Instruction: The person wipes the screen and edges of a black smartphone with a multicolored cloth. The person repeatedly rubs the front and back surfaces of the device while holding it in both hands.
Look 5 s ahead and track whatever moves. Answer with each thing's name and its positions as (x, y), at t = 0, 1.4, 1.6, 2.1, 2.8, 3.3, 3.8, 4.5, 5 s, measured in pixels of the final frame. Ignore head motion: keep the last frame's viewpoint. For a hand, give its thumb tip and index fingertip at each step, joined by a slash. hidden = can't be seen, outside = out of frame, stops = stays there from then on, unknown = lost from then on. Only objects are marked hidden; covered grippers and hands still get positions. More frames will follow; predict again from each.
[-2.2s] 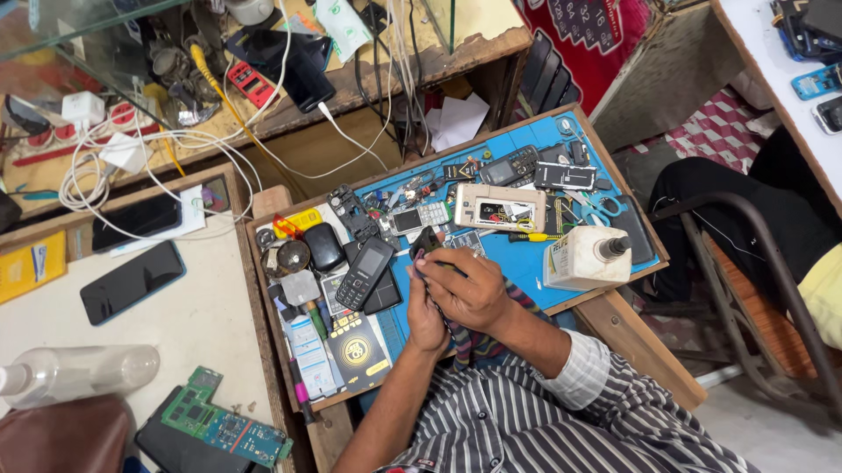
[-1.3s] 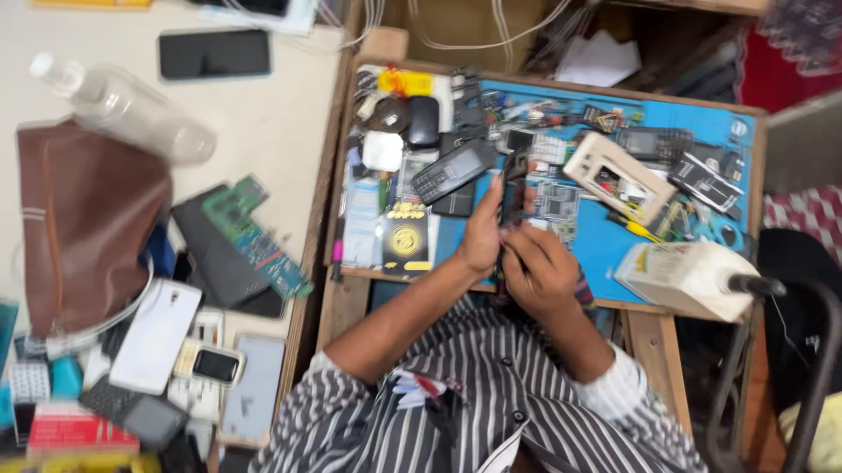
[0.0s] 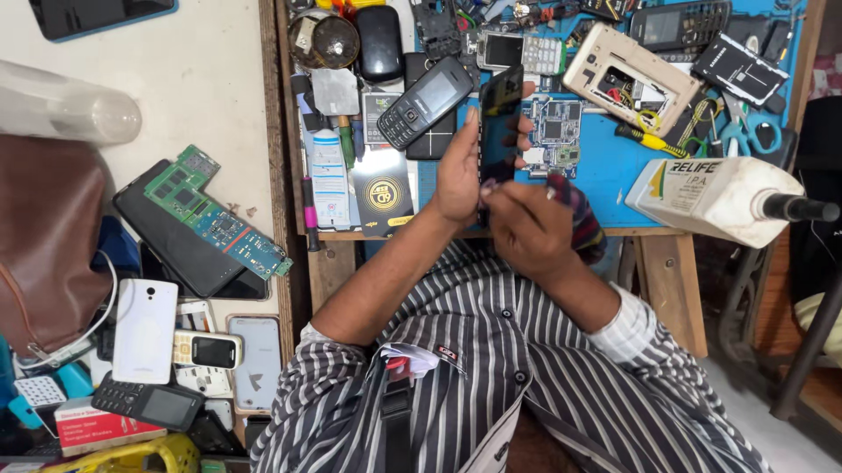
black smartphone: (500, 127) (457, 125) (458, 129) (489, 157) (489, 184) (487, 202) (500, 193) (499, 194) (492, 180)
multicolored striped cloth: (574, 221) (564, 213) (565, 210) (547, 198) (540, 211) (554, 221) (562, 192) (555, 196) (557, 198)
left hand: (471, 112)/(523, 92) (395, 83)/(472, 82) (391, 85)/(472, 80) (444, 110)/(517, 108) (497, 181)/(520, 156) (502, 186)/(528, 164) (501, 182)/(536, 141) (509, 183)/(535, 143) (494, 158)/(522, 127)
right hand: (496, 194)/(485, 188) (473, 209)/(467, 202) (492, 204)/(481, 196) (572, 114)/(574, 100) (530, 138)/(523, 130) (540, 148)/(534, 143) (576, 124)/(575, 116) (560, 126)/(567, 120) (572, 122)/(574, 113)

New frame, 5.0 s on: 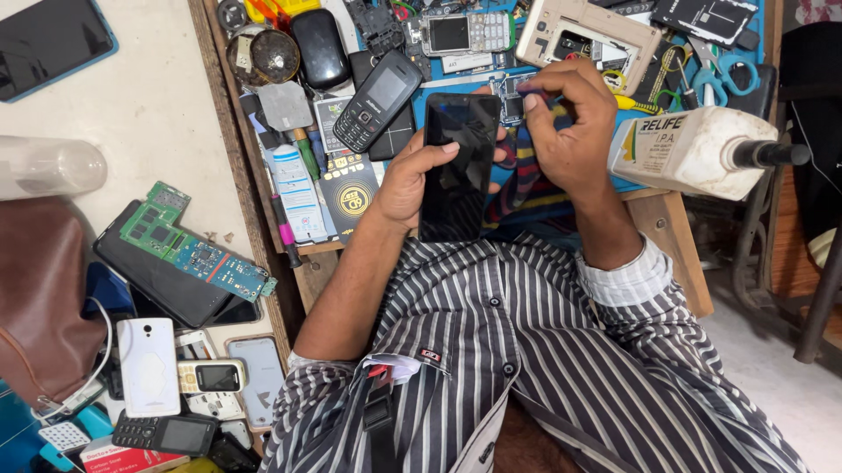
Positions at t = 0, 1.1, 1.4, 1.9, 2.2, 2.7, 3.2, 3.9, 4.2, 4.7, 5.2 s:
black smartphone: (458, 168) (455, 144) (426, 130) (411, 109) (439, 138) (392, 102) (421, 121) (460, 149) (458, 144) (452, 136) (445, 144)
multicolored striped cloth: (526, 177) (520, 207) (556, 180) (555, 178) (562, 177) (547, 165) (557, 160) (518, 166) (514, 186) (526, 178) (546, 175)
left hand: (454, 146)/(481, 109) (444, 111)/(467, 60) (412, 84)/(433, 35) (393, 73)/(408, 23) (426, 93)/(438, 48) (354, 63)/(375, 5) (381, 86)/(404, 28) (445, 115)/(472, 75) (440, 108)/(470, 88) (432, 99)/(452, 58) (445, 110)/(449, 63)
right hand: (530, 97)/(529, 88) (501, 104)/(494, 70) (475, 145)/(462, 114) (466, 150)/(454, 117) (451, 147)/(473, 80) (443, 190)/(447, 134) (450, 208)/(463, 106) (515, 85)/(518, 71) (495, 108)/(489, 100) (484, 125)/(498, 94) (467, 89)/(468, 79)

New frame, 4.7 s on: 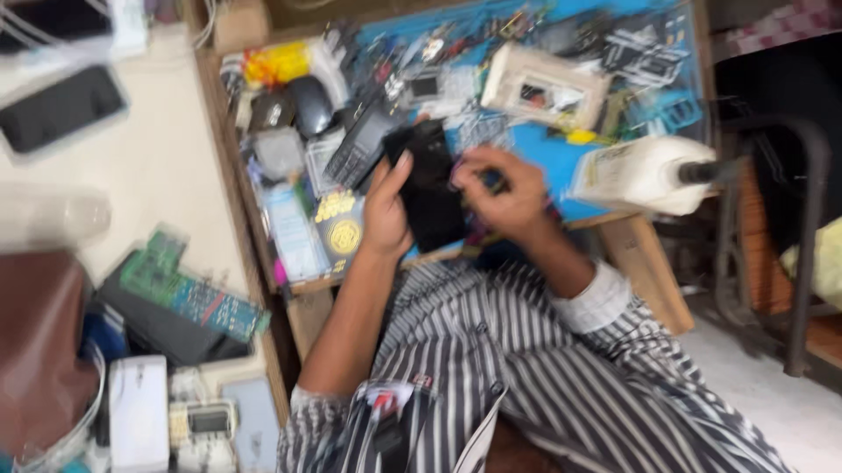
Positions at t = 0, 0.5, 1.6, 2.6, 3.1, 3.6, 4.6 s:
black smartphone: (429, 185) (424, 193) (431, 199) (421, 198) (419, 189) (430, 207) (415, 195)
multicolored striped cloth: (497, 217) (510, 212) (487, 230) (493, 237) stops
left hand: (408, 155)/(423, 121) (420, 164)/(421, 125) (420, 170)/(431, 134) (416, 167)/(422, 126) (414, 165)/(416, 119) (422, 180)/(429, 151) (402, 160)/(407, 126)
right hand: (457, 173)/(465, 147) (438, 145)/(439, 136) (436, 149)/(434, 148) (431, 165)/(438, 120) (433, 177)/(441, 147) (437, 161)/(446, 133) (440, 187)/(443, 149)

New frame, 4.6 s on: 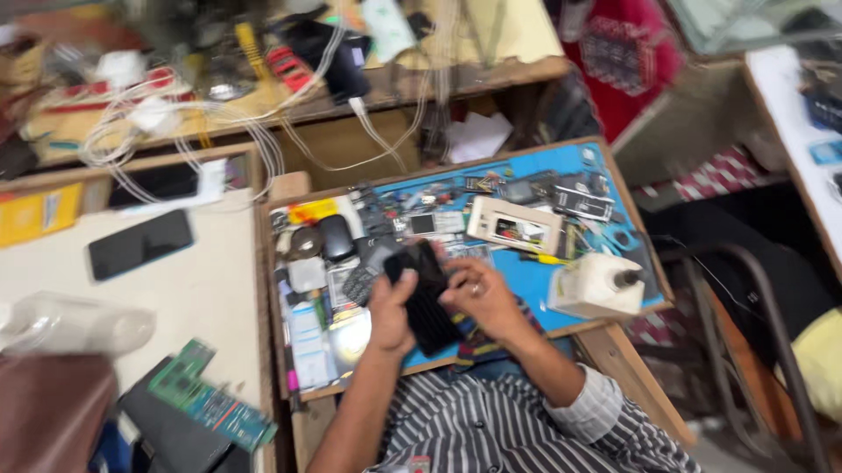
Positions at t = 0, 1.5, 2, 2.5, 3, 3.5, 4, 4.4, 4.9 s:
black smartphone: (424, 297) (445, 309) (407, 287) (414, 283) (431, 292) (432, 295) (446, 308) (453, 316) (453, 332)
multicolored striped cloth: (489, 331) (494, 334) (496, 318) (491, 303) (479, 294) (502, 298) (493, 309) (492, 317) (500, 315)
left hand: (414, 268)/(418, 246) (430, 275)/(438, 250) (376, 254)/(395, 228) (376, 264)/(405, 232) (396, 272)/(426, 246) (399, 275)/(431, 247) (416, 282)/(450, 265) (449, 298)/(456, 275) (457, 307)/(465, 294)
right hand: (445, 294)/(446, 265) (441, 290)/(449, 244) (446, 336)/(442, 297) (492, 282)/(502, 274) (463, 277)/(444, 260) (460, 293)/(440, 277) (452, 281)/(430, 259) (468, 275)/(446, 257) (466, 289)/(446, 276)

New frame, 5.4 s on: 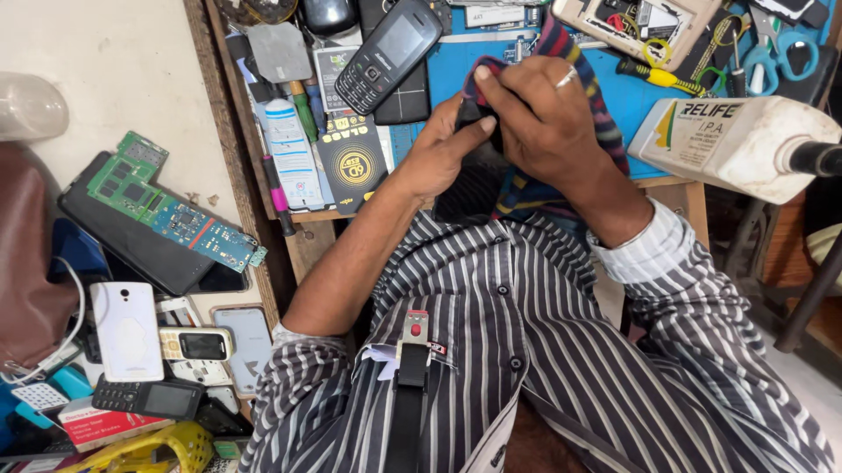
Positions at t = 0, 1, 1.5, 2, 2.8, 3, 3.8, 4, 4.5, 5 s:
black smartphone: (471, 160) (478, 162) (477, 159) (479, 164) (480, 162) (486, 151) (483, 147) (479, 138) stops
multicolored striped cloth: (559, 131) (570, 129) (571, 129) (571, 134) (566, 148) (558, 157) (555, 156) (577, 150) (585, 150) (585, 146)
left hand: (495, 125)/(510, 99) (504, 129)/(513, 119) (503, 128)/(517, 116) (503, 132)/(520, 108) (502, 134)/(520, 103) (496, 130)/(522, 84) (490, 119)/(512, 75) (482, 106)/(502, 67) (492, 111)/(503, 72) (486, 105)/(507, 60)
right hand: (505, 106)/(488, 79) (503, 109)/(484, 83) (515, 99)/(492, 83) (528, 93)/(507, 83) (539, 95)/(524, 87) (574, 90)/(566, 79) (557, 90)/(567, 73) (536, 92)/(533, 75) (528, 83)/(523, 71) (537, 95)/(534, 76)

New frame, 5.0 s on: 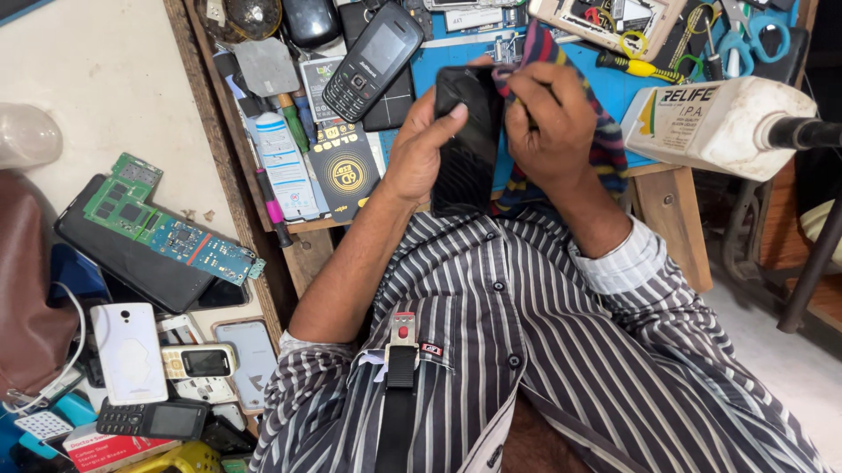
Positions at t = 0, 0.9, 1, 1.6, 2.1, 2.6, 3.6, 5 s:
black smartphone: (467, 139) (439, 97) (442, 103) (452, 118) (450, 128) (384, 64) (436, 114) (435, 117)
multicolored striped cloth: (566, 142) (554, 127) (547, 123) (513, 187) (528, 171) (532, 138) (516, 187) (506, 160)
left hand: (467, 108)/(485, 64) (423, 62)/outside (415, 63)/outside (400, 28)/outside (398, 27)/outside outside (361, 26)/outside (385, 60)/(435, 14)
right hand: (516, 96)/(511, 78) (502, 159)/(489, 149) (510, 152)/(504, 138) (440, 88)/(426, 69) (427, 71)/(417, 39) (419, 179)/(411, 150) (481, 68)/(465, 37) (434, 82)/(413, 58)

